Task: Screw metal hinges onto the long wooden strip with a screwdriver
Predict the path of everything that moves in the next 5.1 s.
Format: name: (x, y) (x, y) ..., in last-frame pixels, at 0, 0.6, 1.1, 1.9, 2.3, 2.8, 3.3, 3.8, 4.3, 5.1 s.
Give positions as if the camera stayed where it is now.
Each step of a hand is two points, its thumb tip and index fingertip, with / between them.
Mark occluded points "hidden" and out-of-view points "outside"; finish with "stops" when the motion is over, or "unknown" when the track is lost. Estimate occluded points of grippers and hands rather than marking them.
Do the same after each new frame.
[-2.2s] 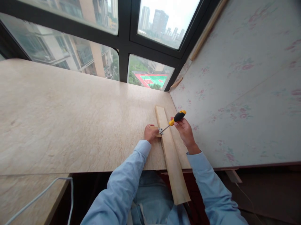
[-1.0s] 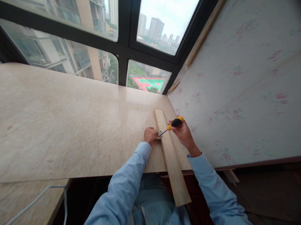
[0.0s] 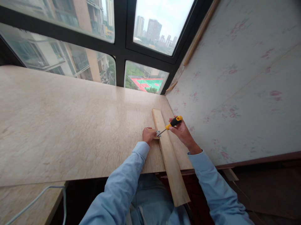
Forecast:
yellow and black screwdriver: (170, 126) (177, 125) (176, 132) (176, 130) (178, 131) stops
right hand: (170, 126)/(173, 118) (175, 124)/(180, 122) (172, 125)/(173, 126) (171, 129)/(172, 128) (173, 132)/(176, 127) (155, 140)/(155, 131) (158, 139)/(157, 130) (158, 139)/(156, 136) (158, 137)/(157, 131) (159, 142)/(158, 134)

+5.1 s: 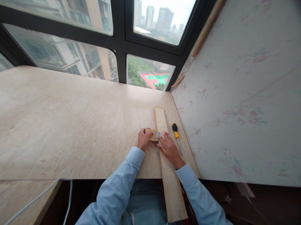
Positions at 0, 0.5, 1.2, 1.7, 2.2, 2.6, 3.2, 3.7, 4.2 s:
long wooden strip: (168, 159) (168, 159) (167, 159) (168, 159) (168, 160) (173, 157) (174, 156) (174, 155) (173, 150)
small wooden block with metal hinge: (152, 135) (152, 136) (157, 138) (168, 135) (167, 137) (171, 134) (170, 129) (157, 132) (157, 126)
left hand: (153, 133)/(150, 129) (154, 134)/(151, 130) (159, 135)/(156, 128) (163, 142)/(164, 133) (164, 149)/(161, 139) (169, 147)/(167, 135) (165, 141)/(160, 133) (158, 138)/(153, 131) (156, 137)/(153, 131)
right hand: (158, 144)/(158, 136) (157, 147)/(159, 136) (157, 149)/(166, 135) (166, 145)/(173, 134) unknown

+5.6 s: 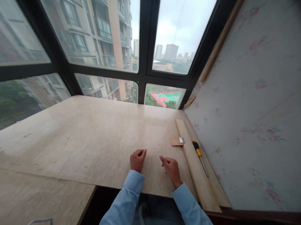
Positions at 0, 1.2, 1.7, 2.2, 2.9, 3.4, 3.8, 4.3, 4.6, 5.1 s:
long wooden strip: (194, 161) (194, 161) (194, 161) (194, 161) (194, 160) (194, 159) (194, 161) (193, 160) (192, 161) (188, 169)
left hand: (147, 150)/(147, 152) (143, 150)/(140, 158) (150, 150)/(147, 157) stops
right hand: (161, 156)/(163, 166) (165, 156)/(166, 162) (175, 164)/(179, 177) (187, 157)/(188, 158) (179, 147)/(179, 135) (180, 146)/(177, 133) (185, 153)/(188, 142) (184, 150)/(189, 144) (183, 149)/(190, 143) (180, 153)/(192, 145)

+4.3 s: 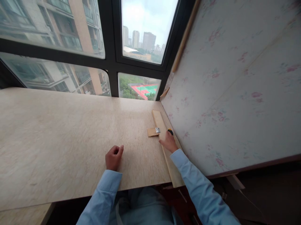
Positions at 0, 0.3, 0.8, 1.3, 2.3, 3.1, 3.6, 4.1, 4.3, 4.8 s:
yellow and black screwdriver: (171, 133) (171, 133) (171, 133) (171, 133) (172, 139) (161, 129) (153, 130) stops
long wooden strip: (168, 148) (167, 149) (164, 157) (157, 166) stops
small wooden block with metal hinge: (152, 132) (153, 132) (148, 137) (141, 147) stops
left hand: (123, 146)/(120, 154) (122, 146)/(120, 154) (122, 146)/(120, 154) (122, 146)/(120, 154) (144, 151)/(140, 140) (147, 152)/(144, 137) stops
right hand: (160, 140)/(164, 134) (158, 140)/(165, 132) (156, 144)/(166, 134) (150, 154)/(161, 141) (169, 138)/(171, 134) (162, 132)/(165, 128) (155, 134)/(158, 130) (154, 135)/(157, 129) (154, 133)/(158, 125) (152, 131)/(162, 119)

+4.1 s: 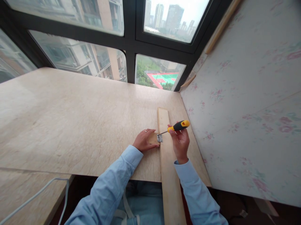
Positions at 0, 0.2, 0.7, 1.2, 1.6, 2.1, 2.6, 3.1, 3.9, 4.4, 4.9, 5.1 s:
yellow and black screwdriver: (173, 128) (171, 128) (165, 130) (159, 134) (155, 134) (151, 135) (156, 126) (153, 123) (155, 128) (159, 129) (159, 128) (162, 129)
left hand: (159, 147)/(157, 131) (159, 147)/(156, 131) (159, 147)/(156, 131) (159, 147)/(157, 131) (159, 147)/(157, 131) (159, 147)/(157, 131) (159, 147)/(156, 131) (159, 147)/(157, 131) (160, 146)/(157, 131) (156, 138)/(151, 126) (157, 137)/(151, 128) (157, 137)/(151, 128)
right hand: (171, 131)/(175, 125) (171, 129)/(177, 120) (169, 126)/(183, 114) (165, 128)/(183, 113) (166, 127)/(180, 114) (167, 128)/(176, 118) (162, 120)/(172, 119) (167, 121)/(173, 120) (169, 121)/(173, 117) (170, 123)/(177, 115) (171, 124)/(176, 118) (172, 125)/(178, 116)

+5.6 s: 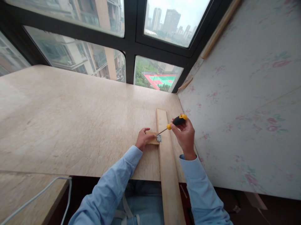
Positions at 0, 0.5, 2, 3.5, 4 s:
yellow and black screwdriver: (172, 125) (172, 125) (172, 127) (178, 140) (176, 136)
right hand: (171, 124)/(178, 116) (172, 126)/(178, 115) (169, 126)/(181, 114) (175, 133)/(178, 132) (161, 133)/(161, 135)

